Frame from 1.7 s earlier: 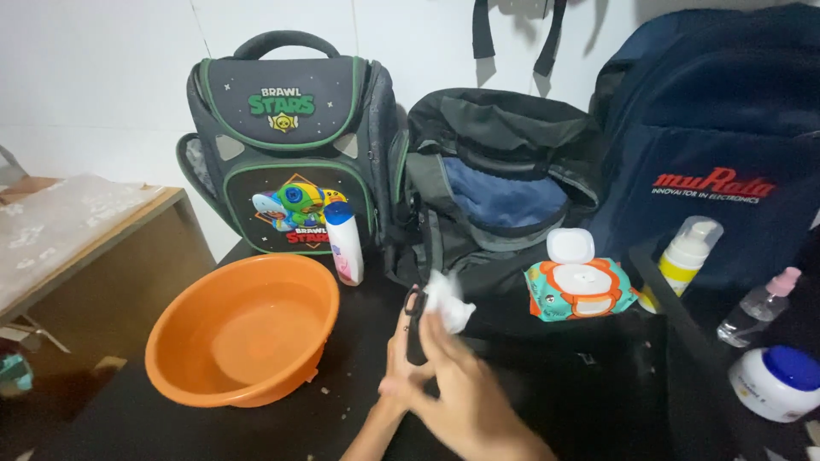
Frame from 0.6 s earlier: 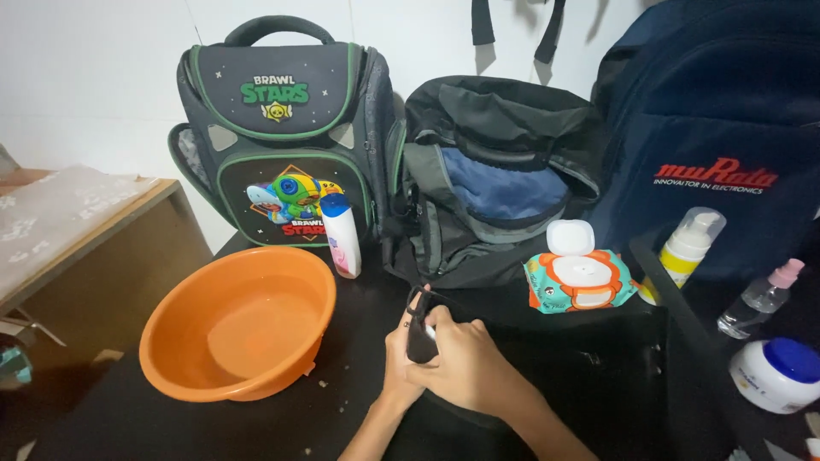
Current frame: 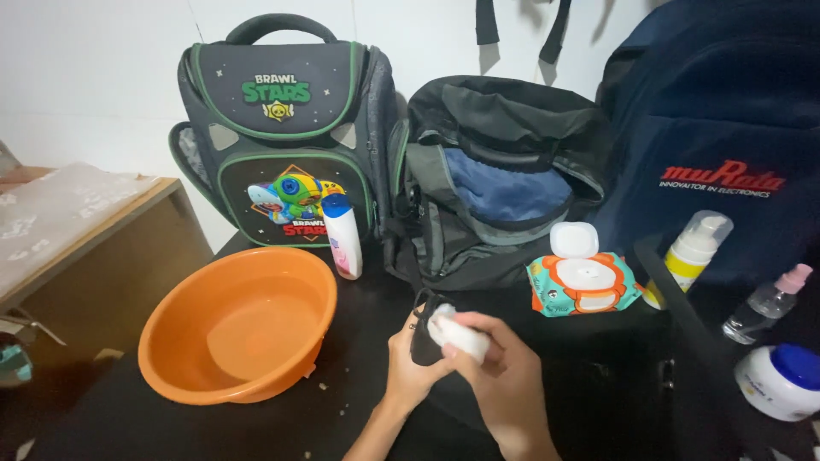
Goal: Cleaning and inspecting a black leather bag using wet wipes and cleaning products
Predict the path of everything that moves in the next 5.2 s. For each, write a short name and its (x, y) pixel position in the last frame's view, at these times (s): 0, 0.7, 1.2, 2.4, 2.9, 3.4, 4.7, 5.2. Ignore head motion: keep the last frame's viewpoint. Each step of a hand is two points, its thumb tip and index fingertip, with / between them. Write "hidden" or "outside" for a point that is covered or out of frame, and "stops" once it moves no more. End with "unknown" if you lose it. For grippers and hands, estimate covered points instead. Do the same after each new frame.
black leather bag: (545, 391) (519, 395) (546, 384) (495, 379) (520, 388) (496, 393) (531, 401) (543, 402)
white wet wipe: (457, 336) (482, 392) (658, 362) (544, 279) (547, 277) (561, 287) (552, 337) (537, 362)
left hand: (461, 351)/(441, 306) (446, 381)/(446, 322) (487, 345)/(470, 289) (481, 334)/(512, 315) (495, 333)/(517, 302) (485, 338)/(491, 319) (501, 343)/(514, 309) (499, 346)/(512, 304)
right hand: (450, 350)/(451, 325) (486, 457)/(475, 392) (549, 291)/(552, 275) (533, 292)/(570, 312) (558, 295)/(549, 257) (570, 277)/(571, 275) (515, 348)/(519, 334) (526, 408)/(555, 427)

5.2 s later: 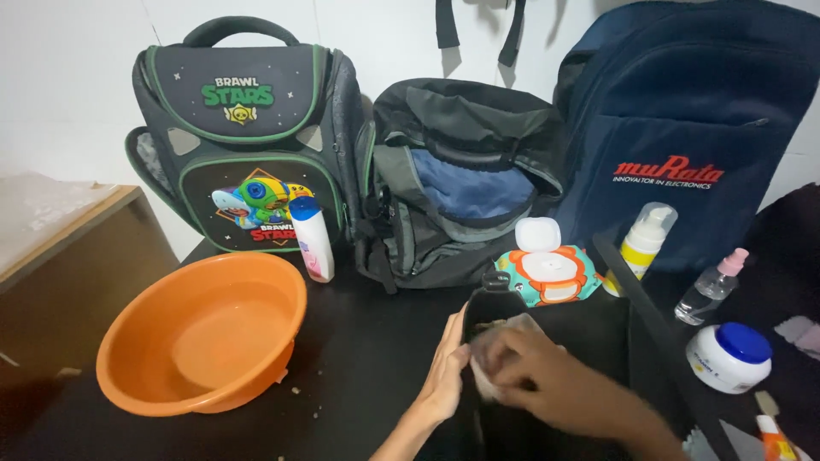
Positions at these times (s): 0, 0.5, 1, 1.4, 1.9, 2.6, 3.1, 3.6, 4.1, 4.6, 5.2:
black leather bag: (506, 391) (501, 385) (505, 386) (498, 382) (505, 380) (516, 389) (518, 383) (522, 376) (524, 375) (491, 399) (499, 371)
white wet wipe: (500, 352) (584, 231) (476, 303) (521, 265) (541, 291) (484, 318) (570, 226) (497, 275) (512, 290) (594, 317) (637, 295)
left hand: (463, 340)/(477, 299) (473, 337)/(481, 298) (477, 338)/(475, 301) (469, 337)/(471, 302) (478, 340)/(485, 301) (481, 353)/(459, 313) (481, 355)/(462, 305) (489, 347)/(469, 303) (488, 347)/(485, 300) (416, 260)/(470, 273) (466, 399)/(433, 352)
right hand: (491, 397)/(518, 413) (561, 283)/(546, 294) (482, 303)/(486, 286) (555, 248)/(548, 239) (565, 318)/(542, 284) (506, 313)/(511, 310) (580, 215)/(582, 210) (490, 252)/(508, 288) (481, 263)/(513, 281) (590, 284)/(562, 295) (665, 281)/(650, 272)

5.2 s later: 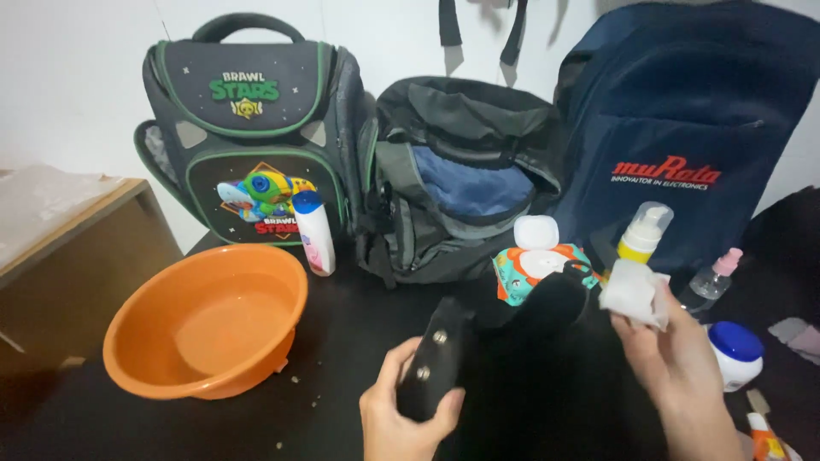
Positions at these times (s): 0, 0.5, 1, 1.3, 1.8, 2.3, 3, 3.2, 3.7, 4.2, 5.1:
black leather bag: (493, 365) (501, 340) (541, 361) (542, 366) (523, 358) (519, 359) (512, 355) (522, 354) (519, 348) (516, 343) (525, 362)
white wet wipe: (634, 295) (527, 326) (567, 320) (565, 336) (551, 307) (560, 333) (533, 340) (555, 337) (557, 357) (683, 335) (542, 324)
left hand: (459, 391)/(429, 345) (514, 369)/(466, 312) (571, 417)/(516, 318) (572, 370)/(527, 326) (542, 395)/(495, 319) (530, 401)/(482, 315) (538, 397)/(445, 310) (560, 391)/(452, 317) (549, 411)/(439, 308) (544, 406)/(436, 303) (562, 391)/(444, 328)
right hand: (661, 280)/(647, 272) (521, 348)/(528, 320) (546, 317)/(606, 291) (548, 338)/(576, 274) (527, 296)/(527, 272) (519, 350)/(563, 241) (495, 333)/(577, 269) (528, 322)/(576, 277) (548, 364)/(565, 312) (722, 383)/(746, 336) (515, 341)/(533, 222)

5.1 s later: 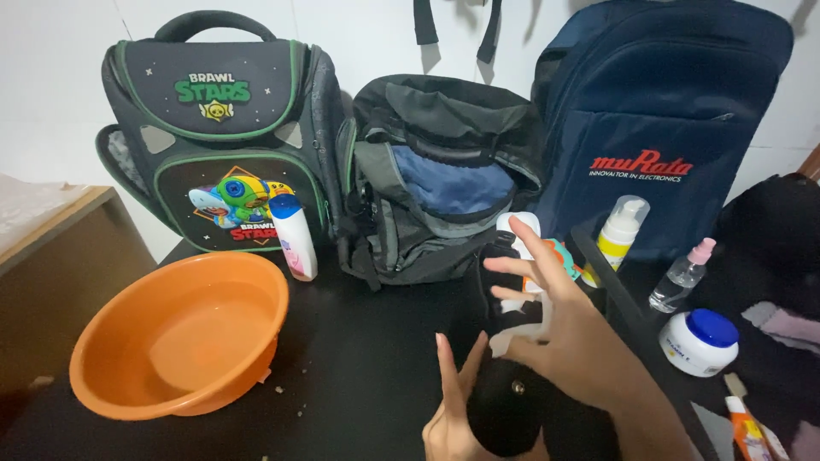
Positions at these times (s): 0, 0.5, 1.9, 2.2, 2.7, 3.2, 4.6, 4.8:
black leather bag: (510, 365) (499, 335) (423, 326) (435, 345) (425, 351) (416, 331) (431, 303) (431, 300)
white wet wipe: (525, 327) (605, 274) (531, 379) (507, 322) (479, 367) (467, 324) (476, 338) (471, 338)
left hand: (547, 393)/(428, 335) (522, 395)/(419, 293) (511, 383)/(479, 357) (427, 331)/(442, 361) (418, 324)/(434, 363) (389, 284)/(402, 320) (391, 247)/(394, 288) (391, 250)/(399, 288)
right hand: (499, 344)/(512, 224) (668, 255)/(665, 225) (530, 374)/(509, 370) (497, 356)/(468, 302) (474, 360)/(452, 340) (451, 370)/(462, 314) (425, 360)/(494, 312) (433, 352)/(463, 307)

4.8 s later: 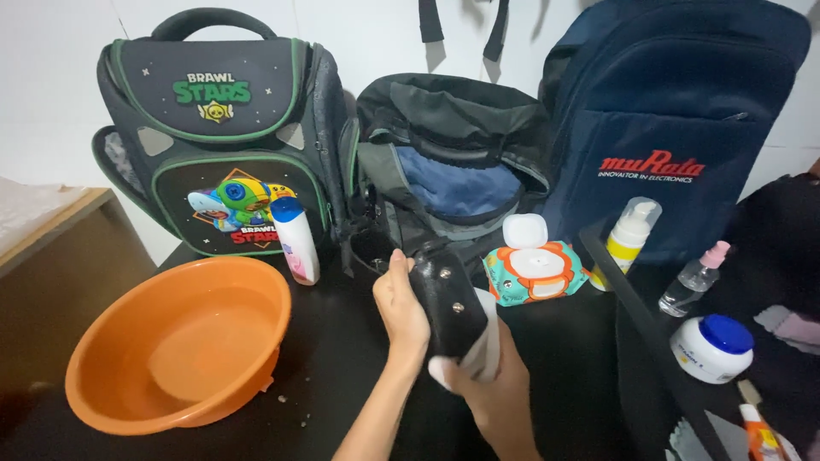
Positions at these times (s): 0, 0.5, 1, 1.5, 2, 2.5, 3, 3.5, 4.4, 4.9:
black leather bag: (436, 307) (434, 295) (432, 294) (425, 320) (422, 317) (420, 319) (416, 317) (418, 320) (422, 329) (428, 327)
white wet wipe: (477, 346) (471, 300) (458, 301) (473, 302) (456, 304) (461, 337) (460, 344) (453, 310) (435, 309) (444, 295)
left hand: (394, 255)/(402, 295) (426, 271)/(433, 313) (417, 268)/(423, 310) (397, 253)/(391, 298) (399, 253)/(395, 296) (386, 250)/(389, 297) (381, 248)/(385, 290) (397, 251)/(411, 290) (400, 252)/(408, 293) (410, 259)/(419, 298)
right hand: (438, 361)/(469, 313) (455, 299)/(479, 263) (430, 297)/(462, 282) (469, 294)/(456, 289) (457, 301)/(449, 267) (450, 339)/(457, 290) (458, 341)/(460, 309) (420, 295)/(423, 253) (415, 292)/(446, 220) (414, 283)/(439, 209)

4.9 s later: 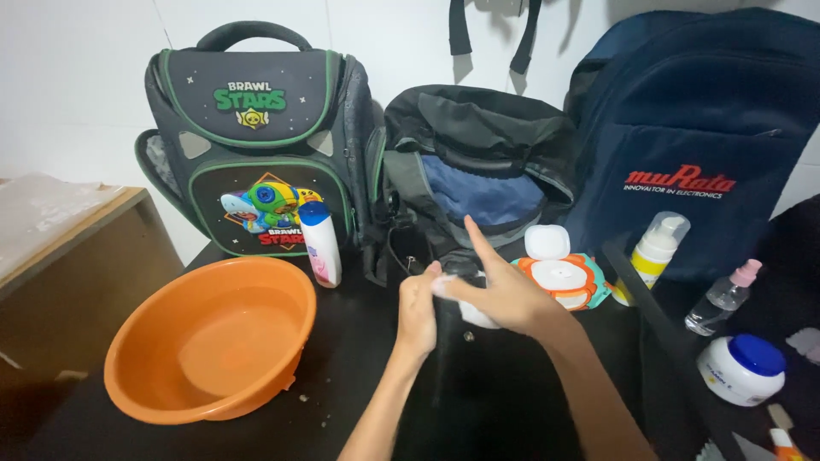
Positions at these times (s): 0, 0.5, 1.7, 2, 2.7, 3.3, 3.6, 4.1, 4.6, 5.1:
black leather bag: (451, 333) (445, 326) (459, 325) (462, 332) (465, 334) (462, 332) (464, 333) (465, 327) (452, 317) (440, 321)
white wet wipe: (469, 302) (484, 304) (473, 376) (517, 305) (516, 314) (488, 309) (501, 334) (510, 384) (466, 385) (576, 379)
left hand: (435, 266)/(443, 304) (419, 256)/(424, 301) (431, 261)/(425, 296) (452, 269)/(441, 309) (442, 267)/(432, 306) (445, 271)/(440, 312) (447, 271)/(441, 312) (430, 265)/(424, 301) (414, 258)/(417, 291) (373, 245)/(389, 247)
right hand: (440, 289)/(465, 217) (463, 287)/(469, 239) (467, 403)/(456, 363) (522, 325)/(518, 336) (506, 310)/(513, 310) (470, 283)/(501, 302) (481, 319)/(497, 328) (493, 370)/(504, 378) (471, 396)/(464, 387) (592, 344)/(582, 341)

